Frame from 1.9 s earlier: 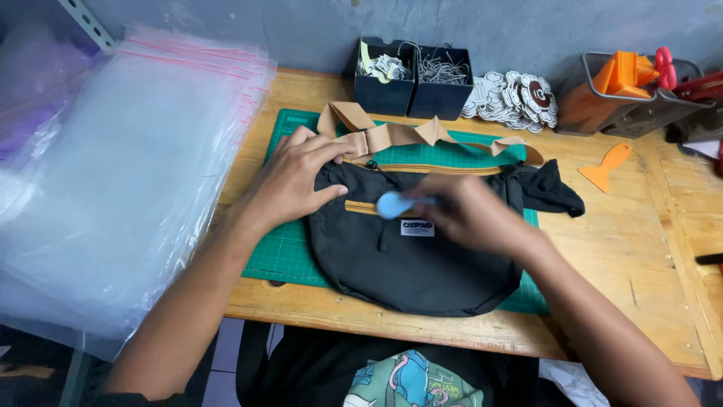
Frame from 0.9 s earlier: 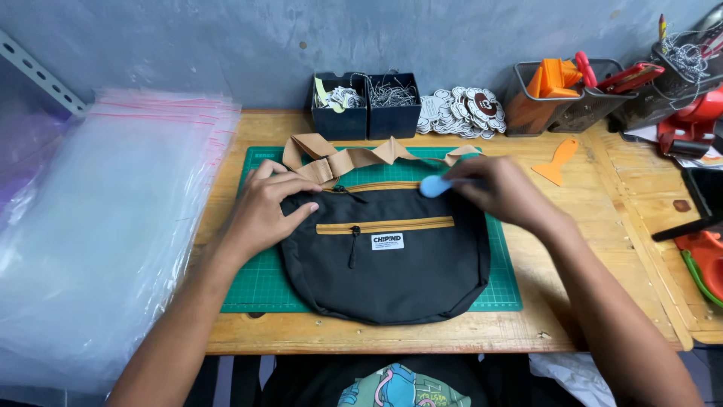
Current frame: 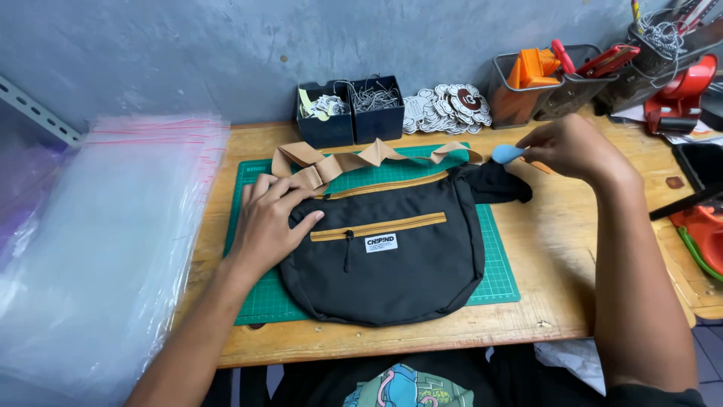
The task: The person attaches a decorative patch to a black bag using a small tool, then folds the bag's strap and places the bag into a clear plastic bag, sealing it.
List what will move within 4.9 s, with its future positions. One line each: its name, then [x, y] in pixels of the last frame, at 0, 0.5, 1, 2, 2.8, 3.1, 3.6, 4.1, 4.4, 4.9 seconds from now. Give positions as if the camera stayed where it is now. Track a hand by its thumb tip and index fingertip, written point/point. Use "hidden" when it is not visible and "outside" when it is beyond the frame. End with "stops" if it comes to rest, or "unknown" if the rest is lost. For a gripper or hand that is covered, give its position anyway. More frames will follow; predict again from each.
black bag with tan strap: [382, 252] [379, 252] [378, 255] [363, 253] stops
thin tag string: hidden hidden hidden hidden [412, 83] [442, 64] [445, 193] [438, 196] stops
left hand: [321, 214]/[315, 194] [308, 196]/[306, 197] [328, 198]/[327, 196] [306, 206]/[307, 189] [403, 188]/[406, 173] [409, 197]/[409, 177] [424, 181]/[424, 173] [429, 179]/[429, 166] stops
right hand: [524, 154]/[521, 151] [516, 144]/[512, 132] [343, 214]/[335, 191] [426, 175]/[435, 170] [396, 75]/[395, 81] [440, 50]/[451, 56] [445, 165]/[439, 159] [440, 172]/[431, 159] [440, 173]/[432, 147] [440, 175]/[435, 136]

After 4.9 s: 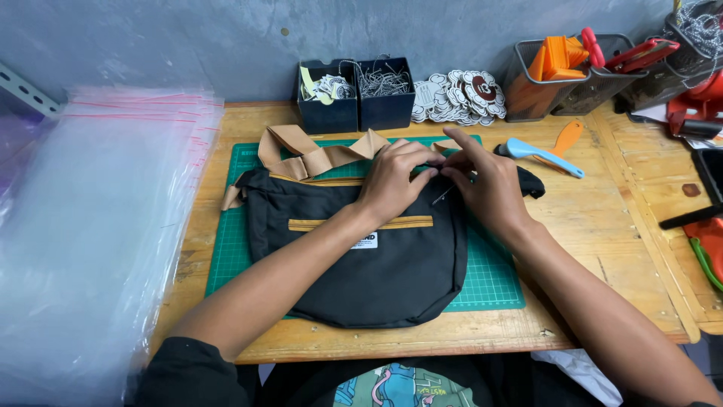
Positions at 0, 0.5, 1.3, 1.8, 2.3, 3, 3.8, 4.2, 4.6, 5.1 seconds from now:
thin tag string: [443, 193] [443, 193] [442, 171] [447, 179] [446, 179] [444, 173] [441, 166] [443, 175] [451, 173] [449, 167]
left hand: [437, 172]/[442, 160] [436, 171]/[448, 151] [435, 175]/[437, 135] [438, 181]/[443, 143] [434, 177]/[436, 143] [435, 176]/[435, 149] [419, 158]/[429, 144] [428, 173]/[436, 165] [450, 179]/[458, 166] [444, 169]/[456, 166]
right hand: [449, 171]/[447, 129] [449, 173]/[446, 135] [451, 172]/[447, 132] [461, 180]/[453, 172] [467, 176]/[455, 175] [451, 173]/[449, 167] [456, 170]/[458, 165] [454, 187]/[454, 181] [456, 179]/[453, 168] [452, 173]/[452, 161]

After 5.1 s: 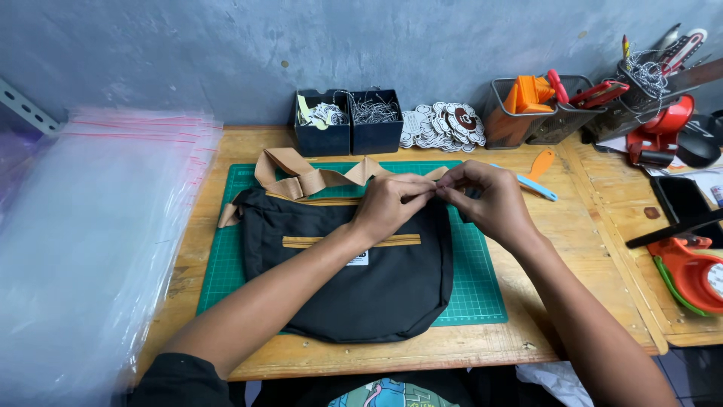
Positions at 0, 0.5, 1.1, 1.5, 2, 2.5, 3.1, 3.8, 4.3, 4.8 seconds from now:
thin tag string: [436, 189] [436, 187] [436, 173] [431, 171] [435, 174] [428, 180] stops
brown skull-and-crossbones tag: [463, 119] [463, 119] [463, 119] [452, 107] [438, 93] [451, 161] [446, 167] stops
left hand: [432, 191]/[442, 188] [435, 191]/[444, 180] [428, 179]/[436, 173] [424, 178]/[431, 169] [427, 178]/[435, 173] [424, 182]/[431, 171] [428, 182]/[433, 169] [428, 187]/[436, 172] stops
right hand: [439, 194]/[439, 183] [440, 193]/[439, 190] [444, 150]/[445, 142] [421, 127]/[417, 116] [447, 94]/[446, 93] [457, 169]/[452, 149] [455, 175]/[448, 155] stops

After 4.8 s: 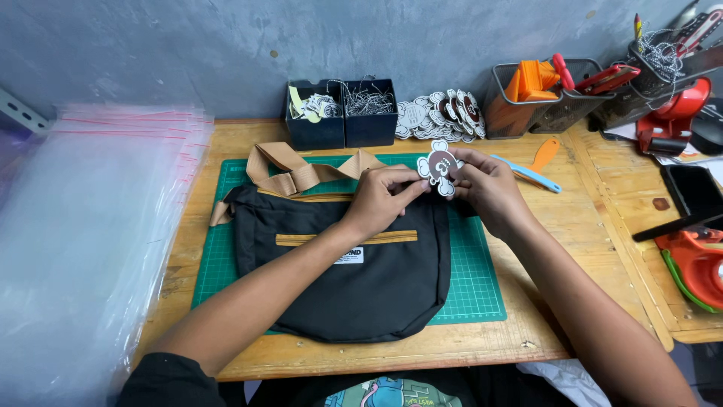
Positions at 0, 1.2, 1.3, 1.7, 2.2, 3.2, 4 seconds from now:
brown skull-and-crossbones tag: [441, 166] [442, 165] [441, 165] [441, 164] [443, 163] [421, 215] [423, 212]
left hand: [423, 183]/[431, 173] [425, 184]/[429, 179] [424, 185]/[428, 180] [425, 185]/[429, 182] [425, 180]/[431, 178] [422, 173]/[428, 163] [426, 188]/[432, 189]
right hand: [452, 174]/[443, 151] [452, 171]/[444, 146] [451, 171]/[444, 146] [453, 171]/[447, 146] [449, 169]/[448, 152] [436, 186]/[439, 184] [434, 190]/[434, 184]

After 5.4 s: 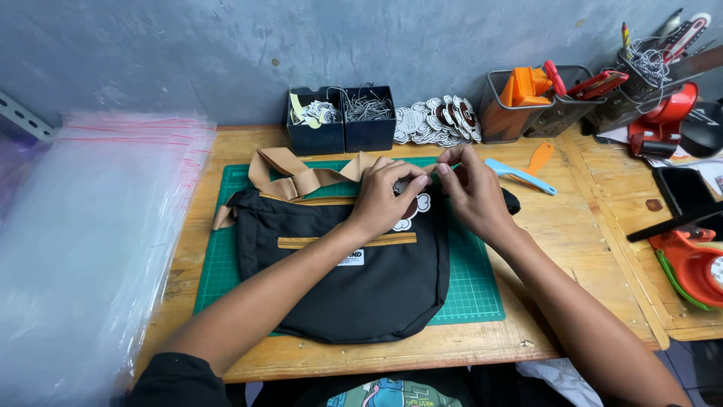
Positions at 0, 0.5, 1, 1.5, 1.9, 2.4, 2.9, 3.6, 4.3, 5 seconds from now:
thin tag string: [432, 173] [425, 176] [422, 181] [422, 180] [420, 183] stops
left hand: [424, 178]/[427, 181] [423, 175]/[425, 185] [421, 187]/[414, 177] [416, 182]/[415, 178] [416, 187]/[412, 185] [419, 179]/[415, 184] [415, 182]/[411, 187] [417, 183]/[410, 191] [418, 181]/[414, 190] [418, 186]/[418, 187]
right hand: [441, 166]/[438, 160] [431, 174]/[428, 173] [426, 170]/[429, 166] [430, 178]/[430, 174] [425, 187]/[429, 184] [426, 184]/[427, 185] [419, 189]/[423, 189] [421, 192]/[423, 189] [416, 187]/[418, 184] [419, 184]/[420, 183]

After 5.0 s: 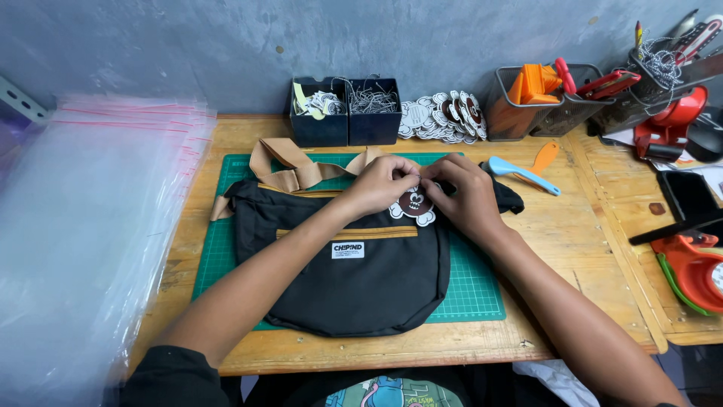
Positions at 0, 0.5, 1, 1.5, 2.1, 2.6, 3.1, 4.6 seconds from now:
left hand: [423, 180]/[422, 182] [420, 179]/[424, 178] [419, 181]/[420, 177] [416, 179]/[419, 174] [419, 176]/[425, 166] [420, 175]/[427, 164] [420, 176]/[426, 165] [417, 175]/[421, 167]

